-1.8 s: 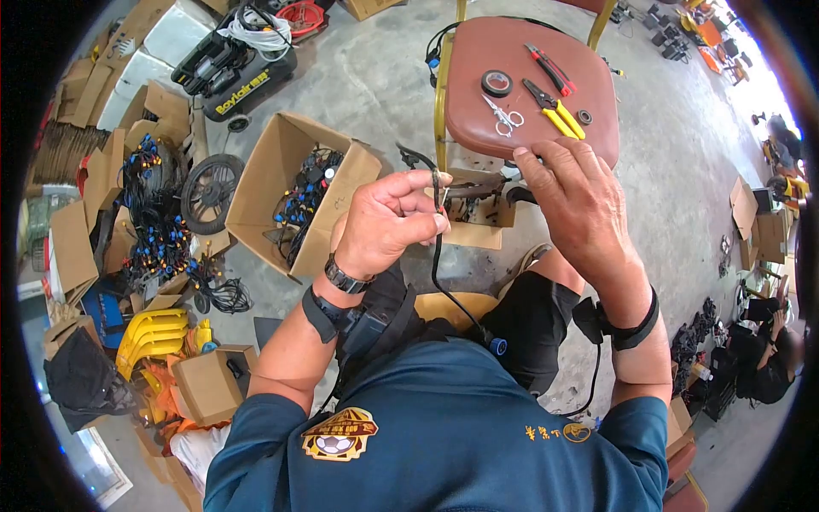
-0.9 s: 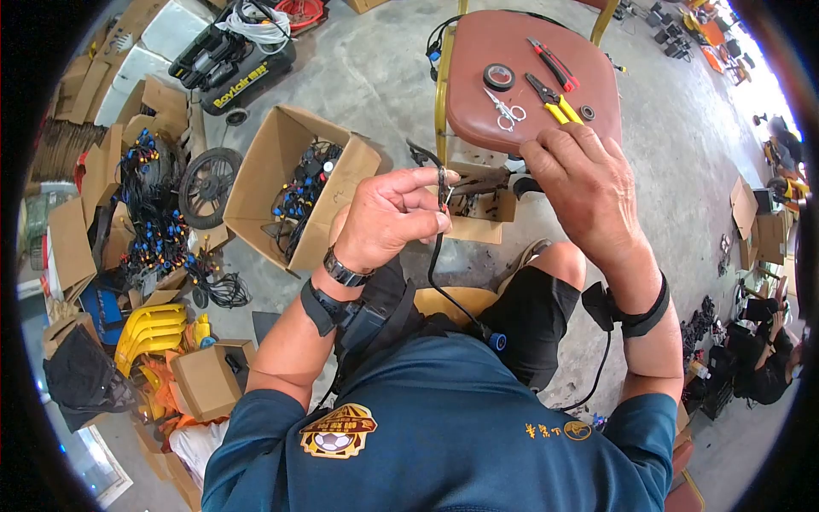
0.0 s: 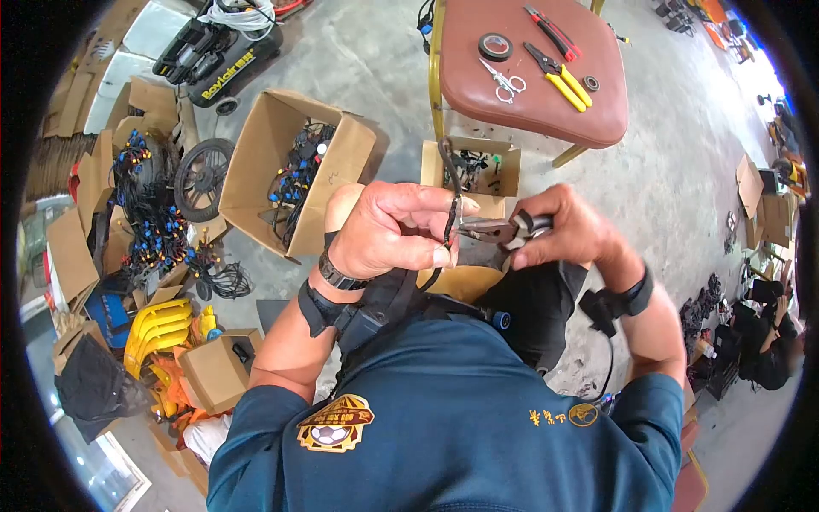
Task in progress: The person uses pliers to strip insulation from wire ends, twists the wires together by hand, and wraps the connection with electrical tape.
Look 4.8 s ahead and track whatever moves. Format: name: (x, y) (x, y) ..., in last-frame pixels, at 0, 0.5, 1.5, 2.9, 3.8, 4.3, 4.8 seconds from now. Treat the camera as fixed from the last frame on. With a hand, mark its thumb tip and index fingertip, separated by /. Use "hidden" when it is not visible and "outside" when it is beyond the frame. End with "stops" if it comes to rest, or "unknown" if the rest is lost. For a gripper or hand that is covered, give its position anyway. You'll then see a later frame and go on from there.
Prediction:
black cable with blue connector: (452, 224) (449, 185) (438, 160) (450, 182) (478, 220) (489, 232) (472, 227)
long-nose pliers with black and grey handles: (517, 230) (493, 228) (478, 198) (511, 182) (515, 158) (503, 183) (493, 197)
left hand: (442, 260)/(467, 204) (450, 214)/(458, 165) (443, 183)/(435, 139) (450, 207)/(449, 165) (470, 243)/(479, 202) (479, 254)/(490, 218) (465, 249)/(475, 216)
right hand: (516, 262)/(524, 239) (481, 271)/(486, 226) (480, 228)/(488, 177) (545, 210)/(539, 143) (555, 86)/(513, 114) (504, 119)/(494, 145) (509, 151)/(492, 173)

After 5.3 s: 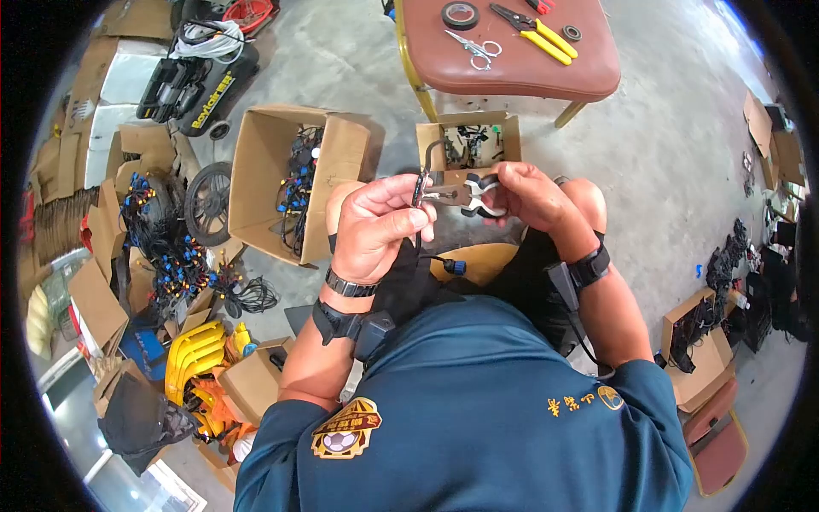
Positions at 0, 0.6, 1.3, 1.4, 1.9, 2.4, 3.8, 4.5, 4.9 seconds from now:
black cable with blue connector: (418, 195) (422, 205) (439, 240) (441, 239) (426, 205) (353, 118) (351, 104) stops
long-nose pliers with black and grey handles: (471, 195) (470, 229) (497, 223) (500, 224) (495, 204) (423, 140) (421, 112) (411, 107) (410, 106)
left hand: (417, 217)/(427, 181) (415, 229)/(430, 196) (425, 261)/(447, 231) (427, 262)/(451, 233) (416, 226)/(437, 194) (364, 139)/(359, 103) (355, 117)/(355, 99) (362, 111)/(366, 105) (364, 107)/(365, 104)
right hand: (503, 163)/(486, 185) (482, 250)/(474, 242) (523, 226)/(501, 205) (524, 227)/(502, 206) (506, 223)/(500, 205) (433, 143)/(431, 156) (435, 125)/(421, 99) (419, 123)/(411, 96) (417, 122)/(411, 95)

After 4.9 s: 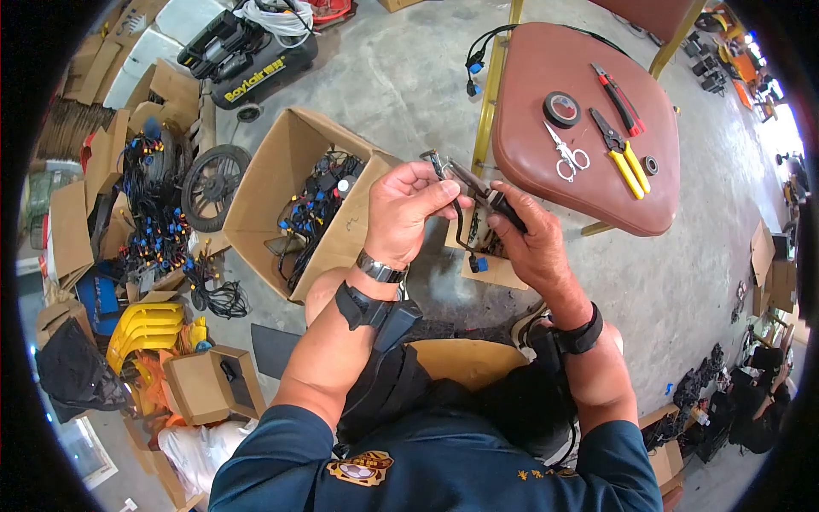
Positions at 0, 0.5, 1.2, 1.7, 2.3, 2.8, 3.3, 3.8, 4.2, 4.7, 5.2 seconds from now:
black cable with blue connector: (439, 169) (443, 171) (451, 173) (448, 173) (437, 153) (423, 157) (444, 174) (442, 189) (435, 181) (433, 162) (441, 159)
long-nose pliers with black and grey handles: (493, 198) (492, 198) (505, 199) (499, 203) (493, 172) (497, 195) (496, 190) (490, 193) (486, 193) (489, 198) (499, 198)
left hand: (449, 182)/(450, 178) (456, 185)/(450, 183) (441, 174)/(458, 177) (452, 179)/(459, 178) (439, 161)/(443, 163) (420, 161)/(431, 160) (436, 174)/(450, 180) (430, 189)/(448, 195) (425, 182)/(444, 182) (436, 168)/(443, 166) (443, 169)/(450, 166)
right hand: (493, 219)/(498, 186) (496, 218)/(499, 186) (510, 219)/(514, 189) (508, 230)/(512, 197) (518, 195)/(524, 177) (487, 212)/(484, 203) (493, 210)/(499, 168) (495, 211)/(495, 169) (497, 211)/(493, 169) (485, 216)/(489, 181) (498, 219)/(497, 193)

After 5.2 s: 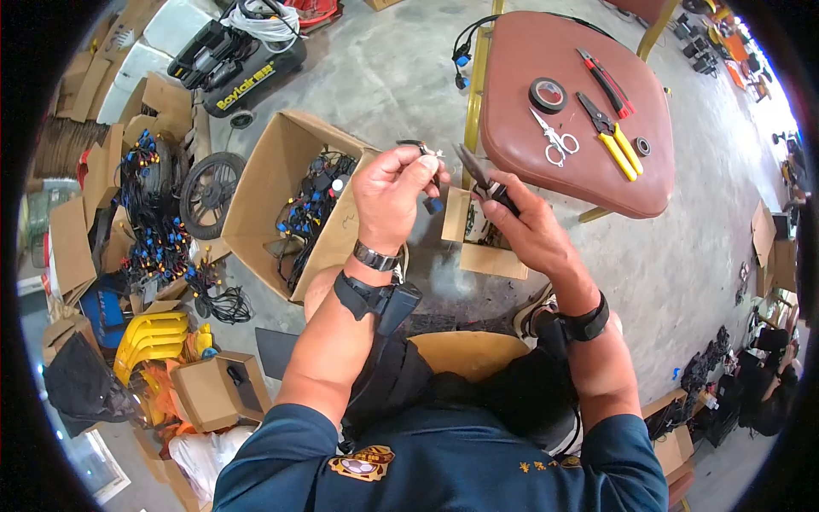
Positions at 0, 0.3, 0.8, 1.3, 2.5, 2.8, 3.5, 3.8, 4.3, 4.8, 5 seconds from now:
black cable with blue connector: (426, 151) (427, 155) (423, 162) (427, 159) (441, 158) (445, 164) (434, 157) (437, 158) (428, 161) (454, 232) (441, 262)
long-nose pliers with black and grey handles: (488, 187) (484, 180) (475, 177) (477, 180) (492, 194) (495, 199) (502, 190) (494, 189) (494, 184) (471, 172) (469, 172)
left hand: (428, 160)/(435, 157) (421, 159)/(436, 161) (410, 160)/(427, 170) (415, 161)/(431, 167) (447, 169)/(446, 165) (449, 173)/(446, 173) (431, 160)/(437, 158) (433, 166)/(443, 162) (422, 165)/(435, 160) (446, 244)/(457, 236) (433, 263)/(450, 256)
right hand: (487, 207)/(486, 182) (482, 201)/(481, 157) (491, 195)/(477, 157) (484, 201)/(475, 158) (494, 215)/(494, 183) (496, 220)/(498, 193) (504, 210)/(502, 181) (498, 208)/(494, 170) (491, 201)/(492, 165) (471, 179)/(454, 175) (461, 189)/(451, 173)

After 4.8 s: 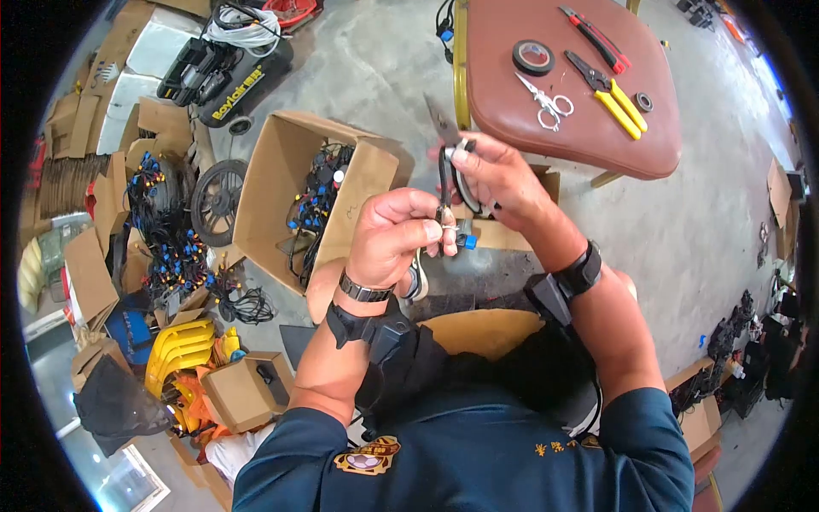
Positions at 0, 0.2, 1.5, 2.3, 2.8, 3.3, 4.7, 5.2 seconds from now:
black cable with blue connector: (443, 212) (433, 245) (523, 180) (505, 172) (510, 174) (513, 161) (535, 177) (527, 161)
long-nose pliers with black and grey handles: (456, 147) (452, 148) (598, 128) (510, 228) (506, 231) (519, 214) (568, 119) (583, 155)
left hand: (432, 226)/(444, 216) (423, 247)/(442, 238) (521, 172)/(531, 174) (497, 168)/(515, 156) (503, 168)/(517, 155) (505, 169)/(521, 160) (525, 185)/(535, 176) (516, 169)/(529, 158)
right hand: (456, 155)/(439, 152) (444, 167)/(435, 151) (579, 145)/(585, 122) (491, 234)/(490, 218) (487, 237)/(488, 221) (498, 223)/(498, 207) (545, 132)/(545, 112) (573, 162)/(563, 148)

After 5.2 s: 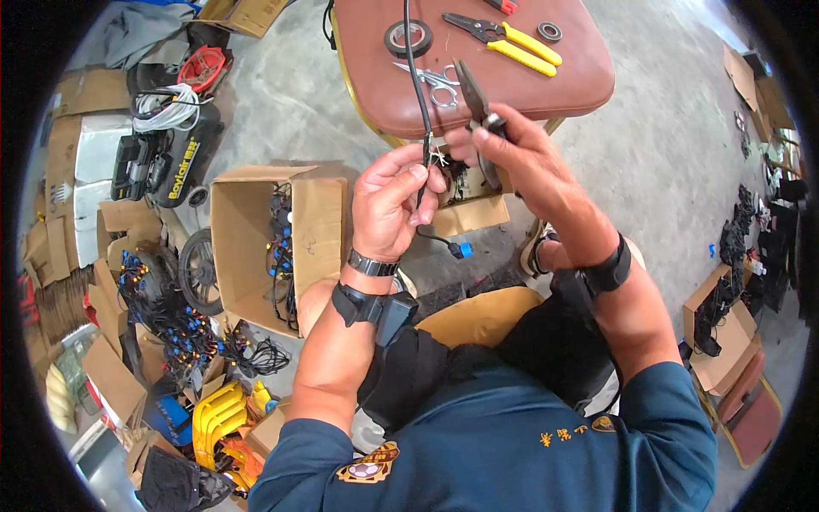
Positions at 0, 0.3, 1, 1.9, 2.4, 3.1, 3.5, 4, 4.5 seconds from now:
black cable with blue connector: (426, 154) (415, 139) (394, 124) (395, 121) (411, 122) (397, 121) (386, 117) stops
long-nose pliers with black and grey handles: (485, 122) (469, 167) (460, 135) (459, 133) (473, 159) (478, 148) (454, 124) stops
left hand: (417, 167)/(429, 148) (404, 159)/(418, 136) (382, 148)/(397, 120) (387, 147)/(401, 116) (402, 141)/(413, 111) (389, 141)/(400, 111) (377, 138)/(390, 107) stops
right hand: (474, 135)/(462, 123) (462, 189)/(456, 152) (483, 153)/(461, 103) (479, 149)/(457, 103) (471, 183)/(466, 149) (483, 171)/(469, 121) (481, 133)/(453, 90) (473, 128)/(446, 91) (475, 129)/(447, 88)

